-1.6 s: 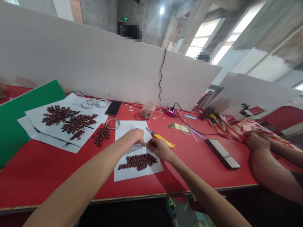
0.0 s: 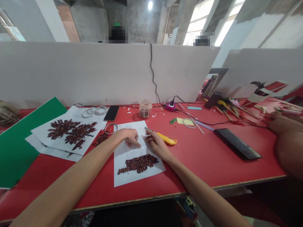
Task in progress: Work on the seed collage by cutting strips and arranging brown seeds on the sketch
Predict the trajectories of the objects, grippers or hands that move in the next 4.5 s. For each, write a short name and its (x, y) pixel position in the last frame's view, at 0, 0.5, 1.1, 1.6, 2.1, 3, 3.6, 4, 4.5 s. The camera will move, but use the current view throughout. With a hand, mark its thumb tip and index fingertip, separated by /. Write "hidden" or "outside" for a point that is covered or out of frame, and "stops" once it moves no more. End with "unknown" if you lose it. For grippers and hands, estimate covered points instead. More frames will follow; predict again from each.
left hand: (140, 151)/(134, 145) (141, 153)/(134, 145) (139, 152)/(134, 146) (131, 151)/(128, 147) (125, 153)/(122, 149) (126, 153)/(123, 149) (127, 153)/(123, 149) (126, 152)/(123, 149) (131, 130)/(132, 135)
right hand: (151, 142)/(144, 131) (152, 142)/(145, 130) (143, 144)/(144, 130) (141, 144)/(143, 131) (133, 148)/(141, 129) (144, 145)/(146, 126) (146, 147)/(147, 126) (140, 147)/(143, 127) (139, 137)/(133, 125)

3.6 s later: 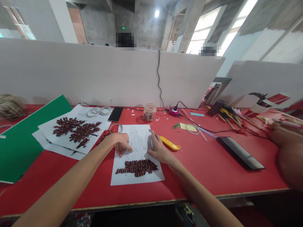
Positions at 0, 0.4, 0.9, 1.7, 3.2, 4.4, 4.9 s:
yellow utility knife: (167, 142) (167, 142) (167, 142) (167, 142) (167, 142) (167, 142) (161, 138)
left hand: (130, 155)/(126, 151) (129, 154)/(127, 151) (136, 132)/(136, 137) (130, 140)/(130, 143) (116, 132)/(108, 134) (116, 133)/(108, 130) (121, 151)/(126, 149)
right hand: (149, 150)/(151, 129) (143, 150)/(147, 130) (143, 140)/(138, 128) (140, 141)/(136, 135) (143, 140)/(138, 141) (145, 139)/(141, 139) (162, 141)/(161, 138)

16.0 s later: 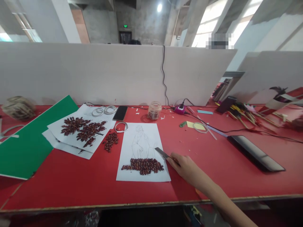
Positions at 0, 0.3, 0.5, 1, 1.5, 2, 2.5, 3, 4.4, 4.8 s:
yellow utility knife: (173, 160) (171, 159) (172, 160) (177, 142) (175, 144) stops
thin white tape roll: (121, 127) (121, 127) (121, 127) (122, 127) (126, 129) (126, 131) (121, 129) stops
right hand: (169, 157)/(173, 165) (169, 157)/(173, 165) (169, 157)/(173, 165) (176, 146)/(175, 143) (128, 135)/(124, 131) (129, 134)/(127, 135) (141, 132)/(139, 133) (139, 136)/(138, 139) (141, 144)/(139, 148) (141, 143)/(140, 148)

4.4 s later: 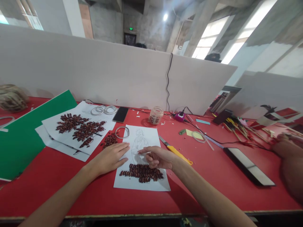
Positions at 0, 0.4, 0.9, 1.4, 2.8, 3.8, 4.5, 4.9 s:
thin white tape roll: (122, 132) (122, 132) (122, 132) (122, 132) (130, 130) (132, 137) (134, 136) (135, 138)
left hand: (127, 157)/(132, 148) (127, 158)/(133, 149) (127, 158)/(133, 152) (126, 157)/(132, 153) (126, 136)/(129, 136) (135, 139)/(137, 139) (137, 142)/(139, 143) (138, 143)/(139, 144)
right hand: (142, 149)/(140, 153) (142, 148)/(140, 153) (142, 148)/(140, 153) (143, 147)/(140, 153) (146, 141)/(141, 134) (147, 135)/(148, 137) (144, 141)/(141, 139) (141, 143)/(140, 143)

